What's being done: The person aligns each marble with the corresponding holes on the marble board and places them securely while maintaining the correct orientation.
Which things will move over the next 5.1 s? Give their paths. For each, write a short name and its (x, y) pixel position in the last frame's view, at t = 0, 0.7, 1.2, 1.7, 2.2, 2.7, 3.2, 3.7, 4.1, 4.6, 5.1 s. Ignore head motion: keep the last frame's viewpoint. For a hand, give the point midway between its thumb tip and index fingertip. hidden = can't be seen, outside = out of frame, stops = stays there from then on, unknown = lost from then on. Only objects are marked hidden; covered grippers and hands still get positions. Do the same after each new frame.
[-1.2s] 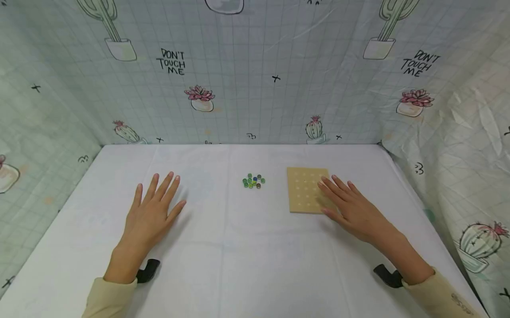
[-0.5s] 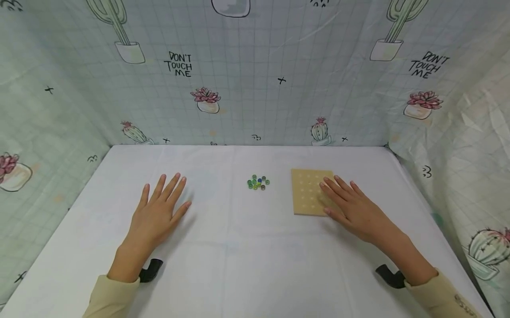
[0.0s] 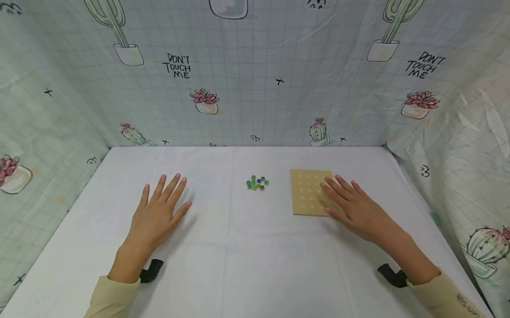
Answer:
right hand: (323, 198) (320, 194) (322, 190) (331, 188) stops

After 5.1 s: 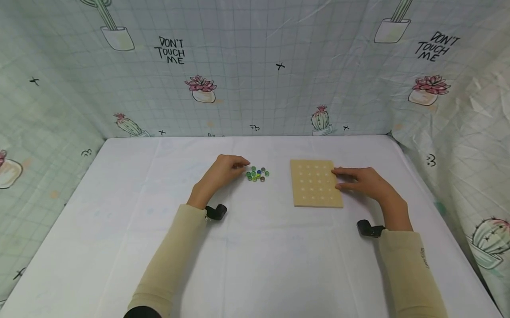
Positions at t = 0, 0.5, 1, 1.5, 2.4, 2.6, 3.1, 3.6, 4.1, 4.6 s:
green glass marble: (253, 169) (253, 169) (253, 169) (254, 168) (254, 168) (252, 167) (249, 164) (250, 163) (256, 163) (264, 165)
left hand: (246, 168) (250, 165) (250, 168) (253, 170) (252, 169) (250, 168) (247, 164) (249, 164) (255, 165) (263, 166)

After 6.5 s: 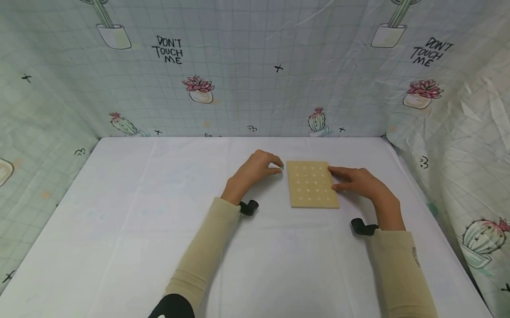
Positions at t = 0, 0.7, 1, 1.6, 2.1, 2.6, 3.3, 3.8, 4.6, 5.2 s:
green glass marble: (282, 169) (285, 169) (287, 168) (295, 166) stops
left hand: (281, 170) (285, 171) (287, 170) (295, 167) (296, 164) (297, 166) (296, 166) (281, 155) (253, 160) (245, 170)

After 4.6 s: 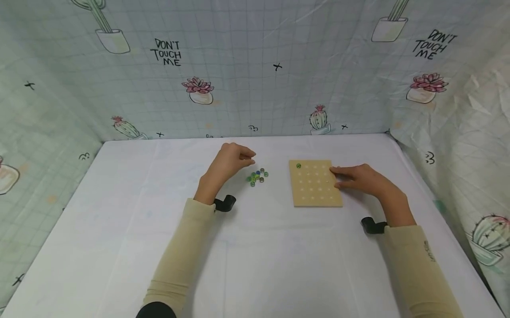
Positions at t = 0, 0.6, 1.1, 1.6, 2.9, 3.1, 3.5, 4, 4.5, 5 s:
green glass marble: (249, 179) (249, 179) (249, 179) (249, 179) (250, 179) (249, 178) (249, 177) (252, 174) (257, 171) (262, 169)
left hand: (253, 160) (246, 170) (245, 175) (247, 177) (248, 179) (248, 179) (248, 178) (250, 175) (255, 173) (260, 171)

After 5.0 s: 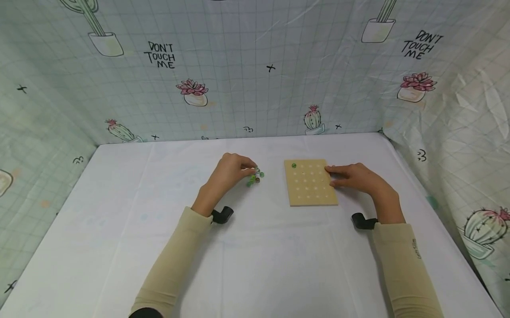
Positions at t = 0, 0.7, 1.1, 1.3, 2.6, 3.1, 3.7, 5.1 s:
green glass marble: (257, 170) (273, 165) (278, 165) (279, 166) (299, 167) (305, 165) stops
left hand: (255, 171) (272, 167) (277, 167) (278, 168) (298, 169) (305, 165) stops

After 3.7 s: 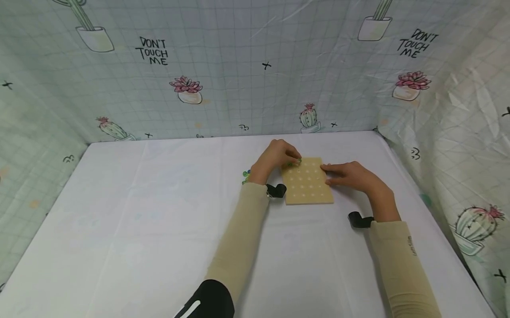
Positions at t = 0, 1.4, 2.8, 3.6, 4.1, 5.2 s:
left hand: (299, 161) (299, 161) (243, 172) (245, 175) (244, 175) (244, 171)

